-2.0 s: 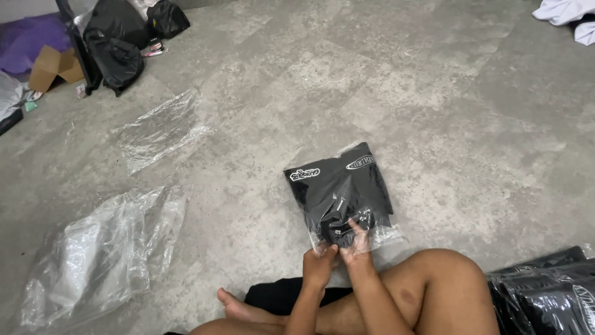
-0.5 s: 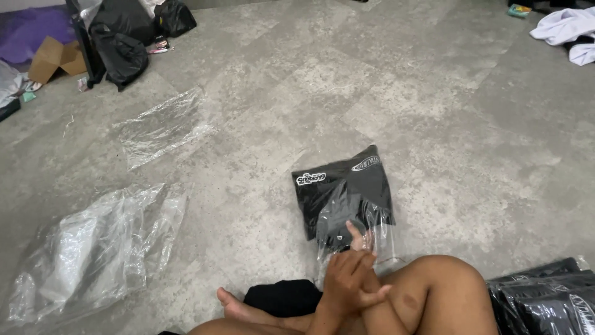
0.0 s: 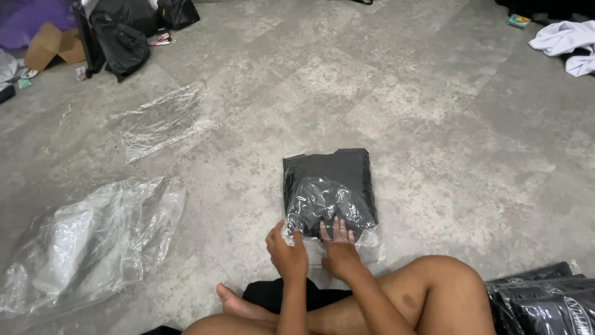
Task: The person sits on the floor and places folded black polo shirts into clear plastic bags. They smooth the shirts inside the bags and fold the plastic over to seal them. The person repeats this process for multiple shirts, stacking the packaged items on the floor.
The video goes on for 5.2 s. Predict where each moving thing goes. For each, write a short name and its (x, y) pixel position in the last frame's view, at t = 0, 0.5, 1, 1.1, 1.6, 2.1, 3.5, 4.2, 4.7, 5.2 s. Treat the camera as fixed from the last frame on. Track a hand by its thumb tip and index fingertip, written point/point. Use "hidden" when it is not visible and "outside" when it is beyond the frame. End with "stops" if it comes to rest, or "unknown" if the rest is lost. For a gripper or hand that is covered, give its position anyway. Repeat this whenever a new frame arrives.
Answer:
black polo shirt in clear plastic bag: (329, 196) (329, 197) (326, 220) (321, 198) (315, 185) stops
left hand: (295, 230)/(284, 221) (294, 220)/(275, 214) (288, 256)/(289, 258) (282, 234)/(278, 232) (306, 234)/(312, 218) (336, 258)/(328, 227) (301, 233)/(301, 235) (342, 249)/(339, 241) (323, 238)/(322, 236) (305, 234)/(307, 236)
right hand: (329, 260)/(322, 222) (362, 212)/(376, 213) (357, 251)/(367, 240) (358, 216)/(367, 212) (355, 217)/(353, 206) (341, 242)/(337, 243) (340, 226)/(343, 227) (335, 220)/(352, 224) (316, 238)/(327, 249) (352, 204)/(357, 216)

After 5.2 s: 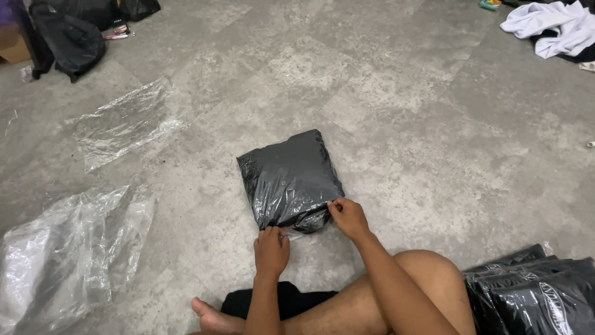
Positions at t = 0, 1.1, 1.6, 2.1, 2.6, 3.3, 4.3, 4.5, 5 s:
black polo shirt in clear plastic bag: (290, 183) (289, 182) (292, 185) (294, 202) (289, 230) (309, 226) (308, 233) (310, 239) (361, 192)
left hand: (283, 237)/(286, 238) (273, 246)/(277, 241) (247, 236)/(253, 227) (220, 230)/(232, 220) (241, 226)/(239, 234) (257, 232)/(255, 236) (278, 200)/(268, 196) (285, 221)/(276, 203) (312, 157)/(309, 139)
right hand: (330, 203)/(335, 215) (311, 241)/(295, 221) (315, 223)/(300, 212) (343, 202)/(336, 199) (334, 207)/(332, 214) (336, 186)/(337, 168) (333, 207)/(337, 193) (333, 222)/(337, 195) (421, 182)/(429, 144)

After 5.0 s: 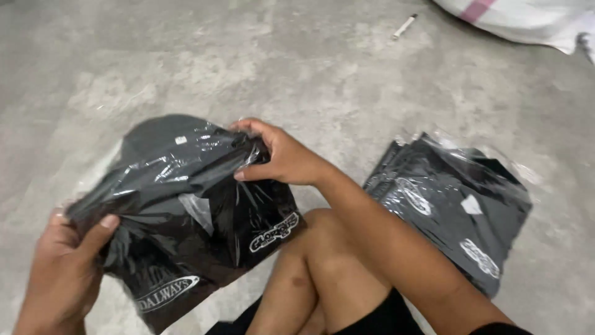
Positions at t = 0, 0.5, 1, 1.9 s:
black polo shirt in clear plastic bag: (191, 219) (502, 222) (469, 203) (467, 208)
left hand: (111, 218)/(99, 198) (463, 162)/(467, 145) (458, 147)/(445, 140) (474, 188)/(462, 161)
right hand: (236, 176)/(227, 130) (569, 224)/(578, 193) (522, 187)/(523, 175) (504, 188)/(514, 171)

